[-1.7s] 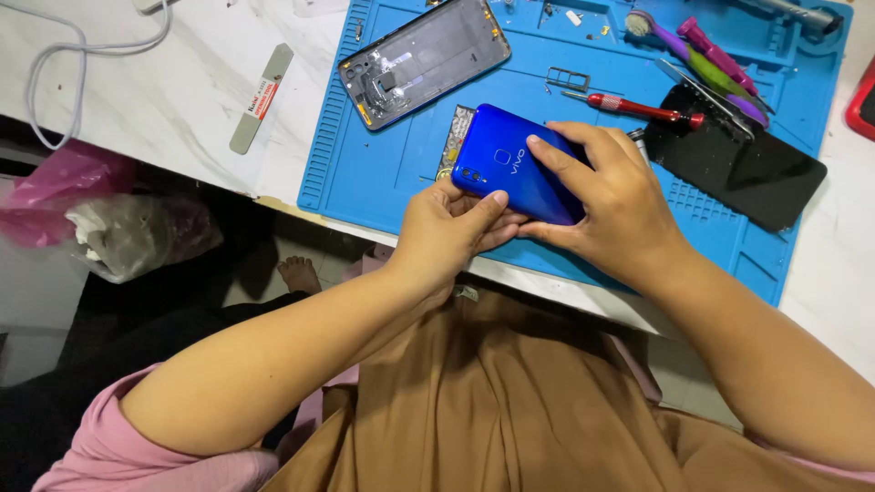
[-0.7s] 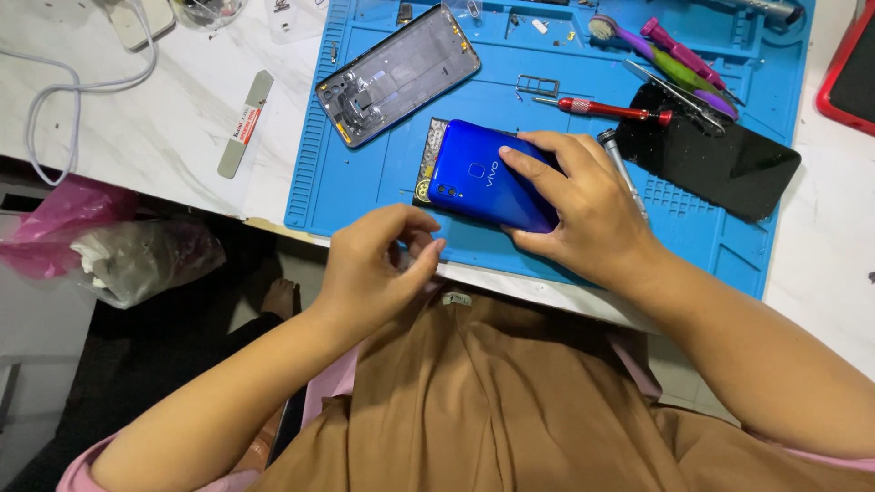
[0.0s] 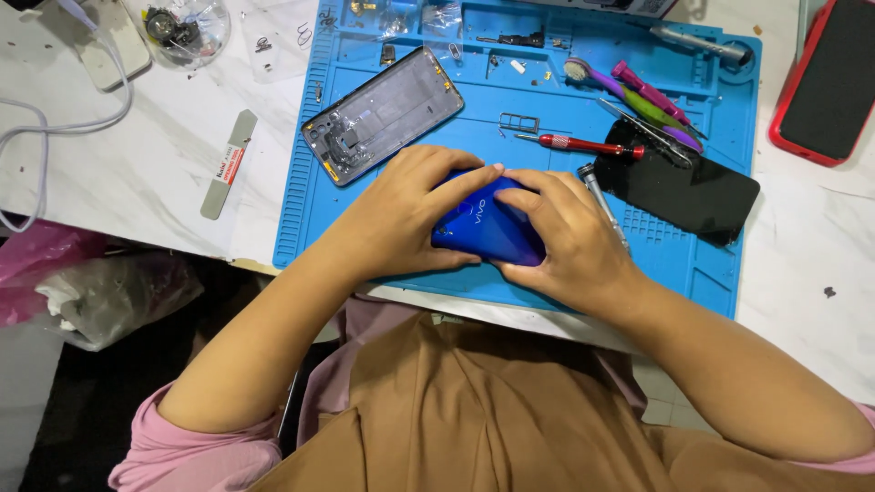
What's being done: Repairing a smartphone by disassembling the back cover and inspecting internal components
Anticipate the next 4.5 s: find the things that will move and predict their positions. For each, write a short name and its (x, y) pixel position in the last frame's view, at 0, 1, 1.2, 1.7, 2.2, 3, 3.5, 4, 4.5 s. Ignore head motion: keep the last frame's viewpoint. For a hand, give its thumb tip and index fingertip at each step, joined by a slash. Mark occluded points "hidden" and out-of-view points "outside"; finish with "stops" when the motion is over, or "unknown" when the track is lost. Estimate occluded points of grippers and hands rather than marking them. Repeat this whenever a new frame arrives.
blue Vivo smartphone: (484, 219) (490, 223) (503, 222) (497, 224) (500, 219) stops
left hand: (483, 258)/(499, 169) (481, 265)/(491, 172) (481, 266)/(492, 173) (479, 263)/(493, 174) (482, 258)/(492, 172) (478, 255)/(493, 184) stops
right hand: (495, 257)/(501, 195) (503, 279)/(504, 179) (544, 276)/(540, 168) (518, 166)/(534, 190) (492, 149)/(527, 189) (509, 142)/(550, 185) (533, 149)/(573, 188) stops

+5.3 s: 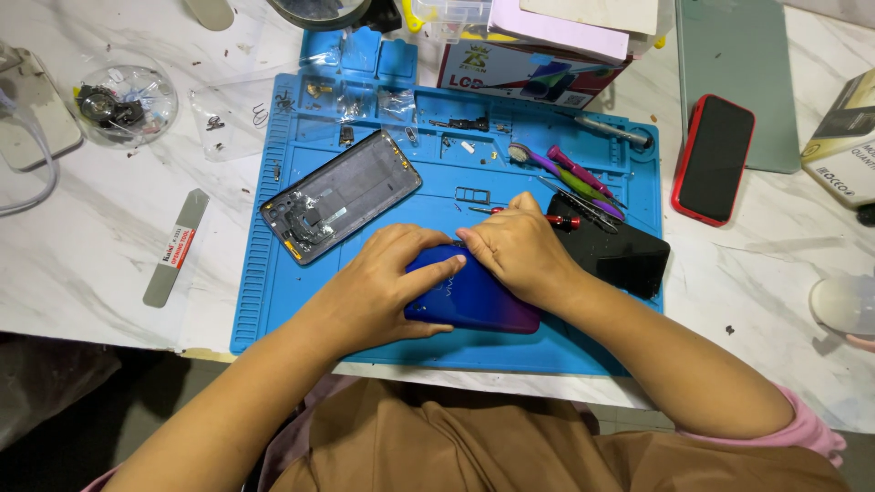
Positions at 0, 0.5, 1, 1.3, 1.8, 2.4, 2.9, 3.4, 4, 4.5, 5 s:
left hand: (454, 324)/(461, 262) (451, 324)/(463, 264) (460, 345)/(466, 258) (429, 231)/(423, 248) (431, 234)/(412, 250) (438, 241)/(430, 253) (415, 335)/(425, 274) (440, 308)/(439, 308) (438, 309)/(436, 306) (433, 308)/(429, 304) (421, 324)/(445, 273)
right hand: (457, 229)/(493, 262) (444, 223)/(475, 256) (444, 223)/(482, 258) (445, 222)/(484, 259) (443, 226)/(480, 260) (446, 226)/(481, 260) (449, 225)/(484, 259) (452, 227)/(482, 256) (480, 300)/(481, 243) (507, 334)/(479, 261) (511, 336)/(479, 266)

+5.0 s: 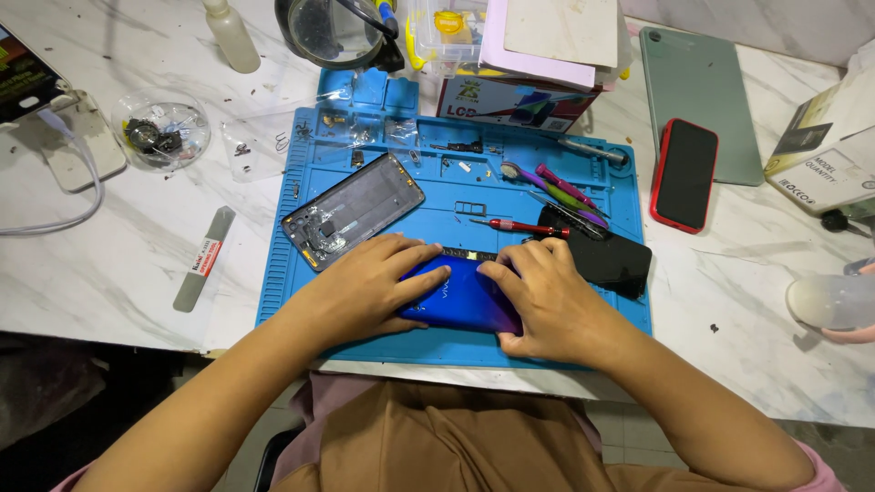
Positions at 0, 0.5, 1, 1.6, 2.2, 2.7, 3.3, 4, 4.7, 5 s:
blue Vivo smartphone: (462, 294) (469, 289) (480, 292) (494, 271) (499, 263) (499, 257) (495, 260) (496, 263) stops
left hand: (426, 321)/(446, 272) (440, 307)/(435, 280) (439, 299)/(442, 306) (456, 266)/(455, 271) (461, 260)/(472, 253) (461, 255)/(472, 245) (461, 255)/(470, 246) (460, 265)/(464, 252) stops
right hand: (508, 332)/(477, 266) (517, 334)/(489, 261) (521, 331)/(493, 278) (561, 277)/(553, 271) (570, 277)/(557, 267) (552, 273)/(559, 260) (548, 275)/(568, 277) (553, 273)/(572, 282) (537, 283)/(555, 282) (538, 283)/(559, 285)

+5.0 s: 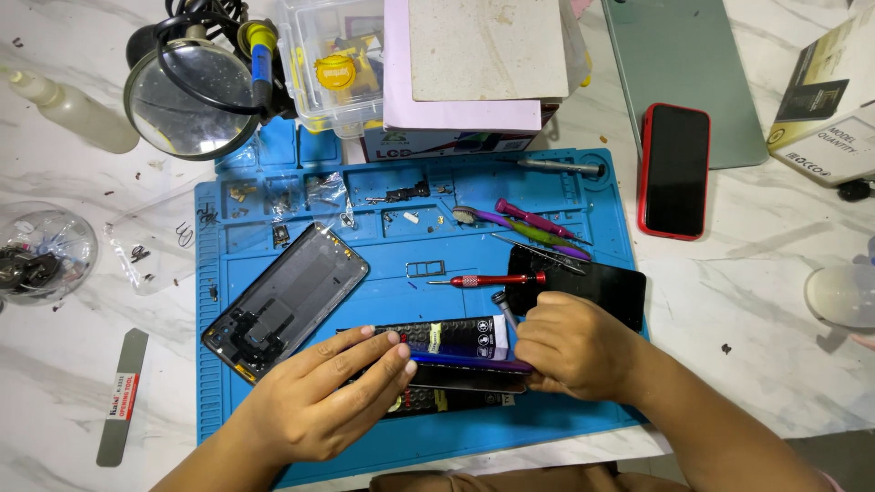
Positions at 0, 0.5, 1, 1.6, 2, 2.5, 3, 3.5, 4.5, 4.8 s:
blue Vivo smartphone: (451, 368) (449, 369) (451, 369) (450, 376) (446, 376) (445, 374) (433, 374) (420, 371) (407, 367) (403, 368)
left hand: (400, 384)/(410, 369) (407, 384)/(411, 376) (412, 386)/(427, 369) (408, 390)/(429, 371) (410, 394)/(428, 376) (405, 397)/(423, 375) (395, 395)/(408, 365) (393, 389)/(409, 352) (369, 372)/(391, 345) (379, 383)/(364, 361)
right hand: (510, 366)/(537, 360) (508, 372)/(534, 362) (511, 364)/(529, 358) (527, 378)/(536, 347) (476, 382)/(517, 365) (472, 372)/(506, 364) (462, 382)/(496, 361) (424, 368)/(459, 360) (403, 362)/(443, 357) (399, 373)/(438, 348)

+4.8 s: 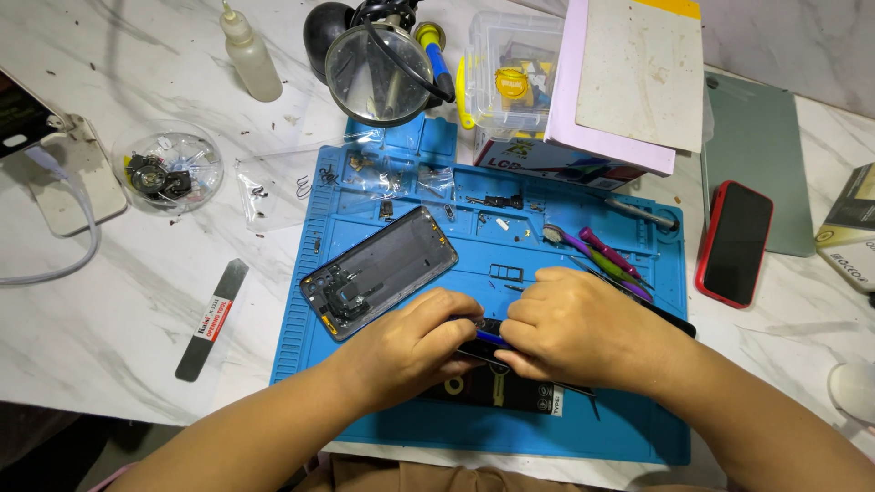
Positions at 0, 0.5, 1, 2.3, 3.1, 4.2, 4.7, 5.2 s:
blue Vivo smartphone: (499, 348) (499, 351) (499, 344) (512, 351) (518, 349) (514, 353) (515, 350) (513, 346)
left hand: (477, 356)/(468, 333) (469, 360)/(469, 335) (473, 353)/(467, 331) (495, 360)/(473, 346) (501, 359)/(470, 347) (490, 353)/(484, 350) (491, 358)/(482, 357) (496, 358)/(493, 344)
right hand: (491, 353)/(531, 339) (477, 344)/(516, 343) (486, 351)/(522, 331) (540, 369)/(541, 359) (549, 371)/(545, 359) (535, 359)/(536, 349) (542, 361)/(532, 357) (514, 349)/(532, 344)

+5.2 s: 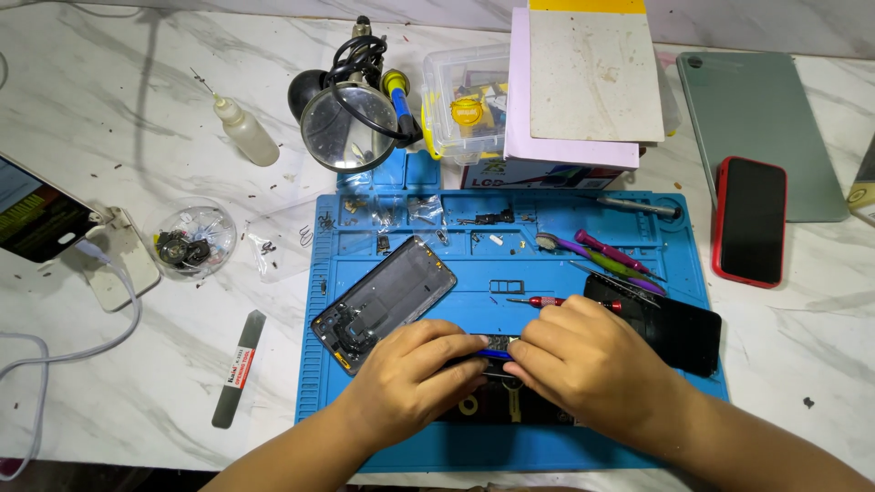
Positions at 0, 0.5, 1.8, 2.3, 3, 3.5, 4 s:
blue Vivo smartphone: (500, 359) (493, 365) (537, 367) (541, 370) (538, 370) (528, 362) (535, 369)
left hand: (482, 374)/(480, 360) (484, 380)/(489, 366) (496, 380)/(496, 368) (499, 384)/(498, 371) (498, 383)/(496, 372) (493, 378)/(490, 367) (491, 378)/(492, 365)
right hand: (501, 363)/(521, 356) (497, 360)/(521, 369) (605, 378)/(603, 360) (604, 375)/(612, 374) (606, 379)/(638, 392) (610, 368)/(640, 384) (584, 377)/(583, 356)

